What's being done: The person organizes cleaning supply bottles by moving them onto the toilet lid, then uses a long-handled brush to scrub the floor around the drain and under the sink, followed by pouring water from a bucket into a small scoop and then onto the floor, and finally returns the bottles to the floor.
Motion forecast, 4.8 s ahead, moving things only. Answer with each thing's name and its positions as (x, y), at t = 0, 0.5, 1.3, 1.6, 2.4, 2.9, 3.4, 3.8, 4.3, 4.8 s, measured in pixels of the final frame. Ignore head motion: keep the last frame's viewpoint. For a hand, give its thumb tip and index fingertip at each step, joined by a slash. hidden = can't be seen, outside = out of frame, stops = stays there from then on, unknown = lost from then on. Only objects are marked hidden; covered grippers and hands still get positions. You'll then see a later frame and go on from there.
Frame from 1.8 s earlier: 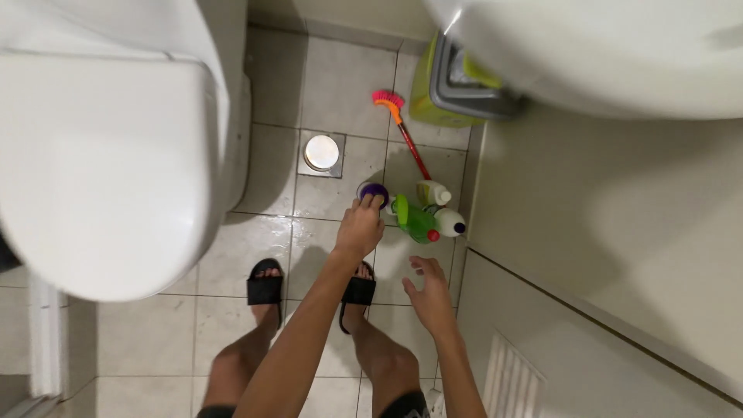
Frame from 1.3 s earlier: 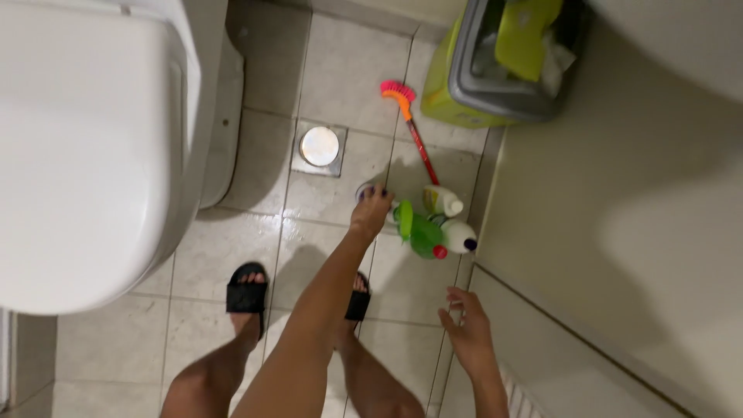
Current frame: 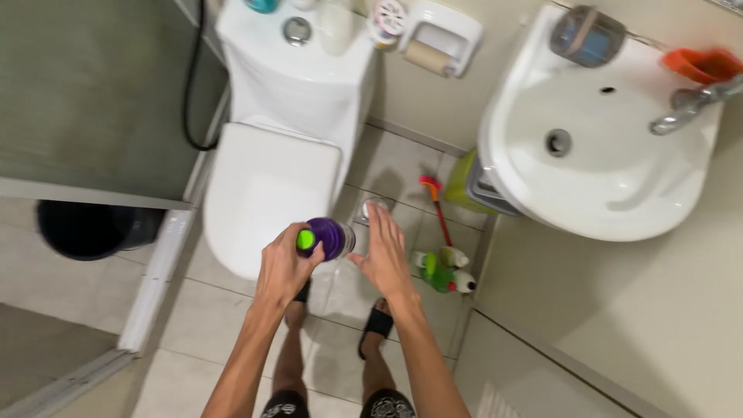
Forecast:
purple bottle with green cap: (326, 238) (185, 184) (169, 165) (174, 171) (211, 38) (247, 47) (242, 39) (219, 34) outside hidden
left hand: (320, 247)/(306, 230) (209, 194)/(195, 175) (181, 167)/(167, 145) (181, 168)/(168, 149) (233, 13)/outside (259, 26)/(238, 2) (246, 21)/outside (224, 28)/outside (295, 207)/(295, 189) (374, 279)/(376, 260)
right hand: (347, 261)/(370, 206) (243, 256)/(269, 204) (239, 255)/(270, 212) (252, 275)/(282, 235) (265, 222)/(301, 186) (275, 220)/(304, 186) (272, 215)/(300, 179) (275, 223)/(302, 183) (305, 229)/(331, 189) (400, 297)/(423, 277)

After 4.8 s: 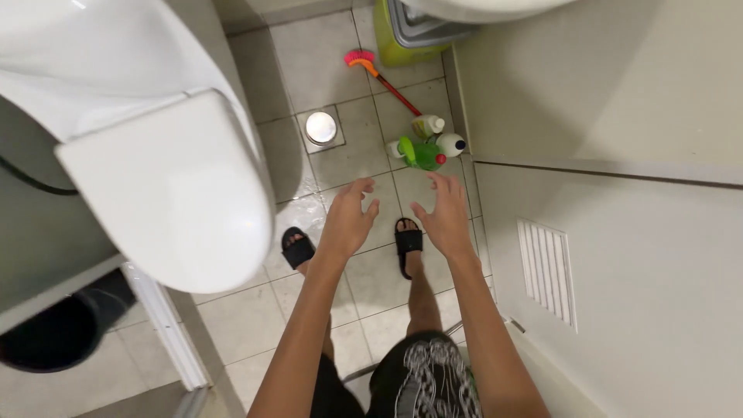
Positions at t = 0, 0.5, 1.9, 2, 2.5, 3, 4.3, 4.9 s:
green soda bottle with red cap: (426, 156) (426, 156) (390, 286) (341, 264) (27, 199) outside hidden (76, 184)
spray bottle with green trigger: (402, 149) (402, 149) (402, 149) (402, 149) (402, 149) (402, 149) (397, 181) (395, 210)
left hand: (377, 203)/(370, 183) (407, 200)/(402, 187) (303, 249)/(303, 231) (260, 253)/(259, 234) (74, 239)/(13, 208) (45, 235)/outside (359, 261)/(355, 242) (336, 264)/(334, 246)
right hand: (414, 208)/(429, 175) (436, 178)/(441, 161) (416, 310)/(430, 289) (379, 303)/(387, 279) (7, 210)/outside outside (404, 193)/(415, 172) (404, 222)/(408, 195)

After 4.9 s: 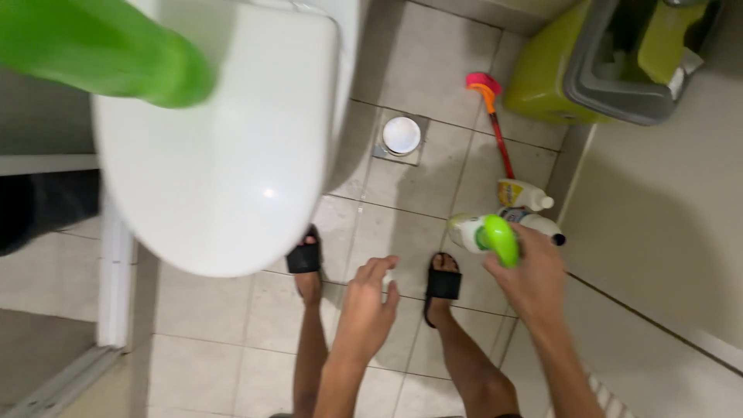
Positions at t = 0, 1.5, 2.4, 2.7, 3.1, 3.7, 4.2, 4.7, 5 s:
spray bottle with green trigger: (481, 235) (201, 97) stops
white bottle with yellow label: (524, 195) (524, 195) (510, 202) (512, 196) (516, 210) (163, 276) outside (46, 199) (90, 167)
left hand: (393, 283)/(396, 259) (174, 277)/(162, 213) (456, 247)/(446, 220) (442, 238)/(433, 217) (443, 240)/(436, 212) (171, 292)/(147, 258) (24, 226)/(12, 179) (52, 240)/(34, 183) (263, 270)/(257, 233)
right hand: (490, 255)/(510, 223) (216, 209)/(251, 46) (520, 209)/(531, 195) (522, 209)/(533, 197) (525, 233)/(541, 217) (171, 314)/(164, 277) outside outside (304, 205)/(309, 170)

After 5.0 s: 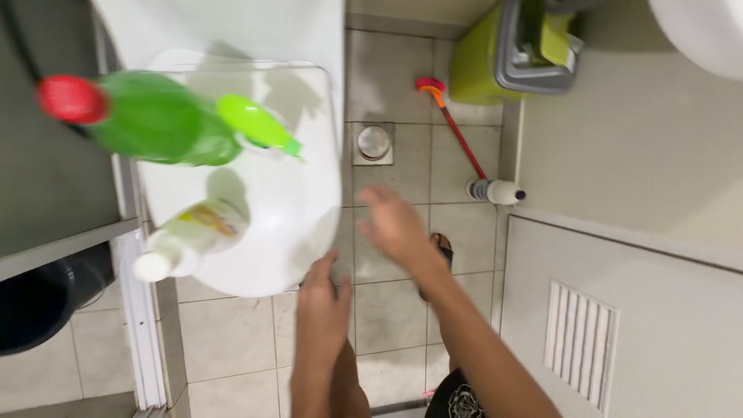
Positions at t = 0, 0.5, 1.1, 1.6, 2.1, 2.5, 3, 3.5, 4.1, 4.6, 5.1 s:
white bleach bottle with dark blue cap: (497, 192) (497, 192) (502, 199) (501, 203) (486, 198) (424, 203) (246, 194) (210, 186) (371, 173) stops
left hand: (344, 275)/(333, 249) (502, 221)/(497, 197) (496, 224)/(488, 209) (482, 227)/(477, 215) (443, 236)/(436, 218) (388, 242)/(375, 213) (279, 226)/(253, 207) (260, 221)/(233, 210) (386, 242)/(368, 216) (436, 222)/(420, 192) (433, 223)/(419, 195)
right hand: (361, 223)/(363, 197) (531, 204)/(534, 198) (513, 208)/(518, 196) (512, 213)/(519, 203) (505, 216)/(516, 202) (455, 232)/(464, 199) (273, 222)/(269, 187) (209, 223)/(199, 189) (415, 211)/(422, 189) (472, 215)/(471, 199) (457, 207)/(460, 181)

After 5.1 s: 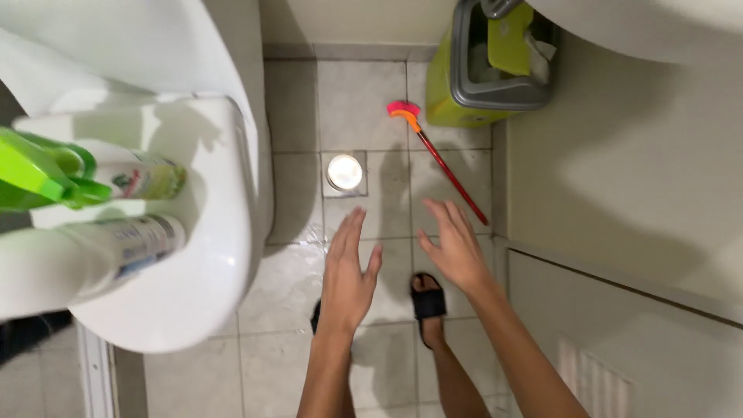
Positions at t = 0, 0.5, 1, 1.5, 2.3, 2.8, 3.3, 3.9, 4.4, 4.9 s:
red long-handled brush with orange head: (439, 160) (439, 160) (465, 147) (472, 158) (452, 182) (500, 189) (511, 200) (502, 173) (475, 180) (457, 169)
left hand: (375, 249)/(360, 212) (381, 250)/(383, 246) (421, 238)/(426, 227) (407, 237)/(401, 210) (381, 264)/(376, 243) (384, 263)/(380, 244) (414, 266)/(411, 245) (402, 274)/(401, 254) (373, 284)/(375, 263) (378, 292)/(382, 272)
right hand: (420, 229)/(426, 197) (483, 225)/(486, 221) (495, 205)/(504, 200) (485, 223)/(494, 220) (458, 233)/(459, 237) (480, 234)/(485, 230) (491, 248)/(495, 249) (484, 226)/(485, 223) (465, 231)/(464, 233) (447, 217)/(447, 217)

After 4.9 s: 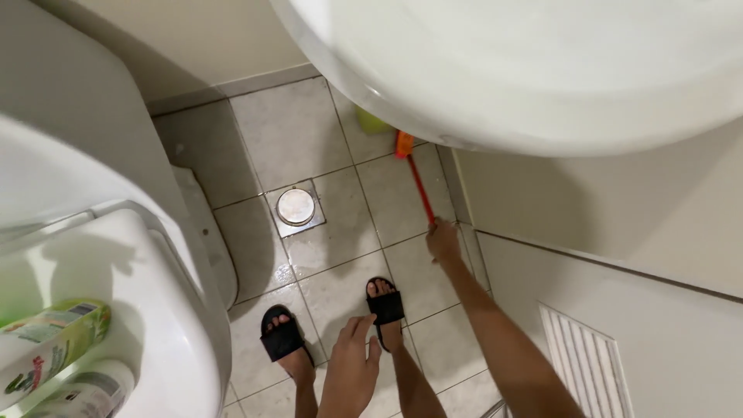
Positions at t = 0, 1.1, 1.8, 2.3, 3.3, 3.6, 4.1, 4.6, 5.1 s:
red long-handled brush with orange head: (417, 180) (464, 177) (476, 185) (454, 173) (421, 190) (409, 211) (391, 137) (384, 134) (399, 153)
left hand: (373, 340)/(373, 315) (370, 331)/(372, 314) (369, 320)/(371, 303) (367, 325)/(370, 306) (353, 322)/(355, 304) (353, 324)/(354, 307) (355, 334)/(358, 316) (364, 346)/(365, 326) (361, 346)/(363, 327)
right hand: (430, 225)/(432, 223) (479, 234)/(484, 237) (492, 243)/(505, 230) (469, 235)/(479, 223) (441, 244)/(451, 236) (430, 269)/(440, 247) (410, 200)/(421, 186) (396, 181)/(403, 177) (415, 206)/(425, 193)

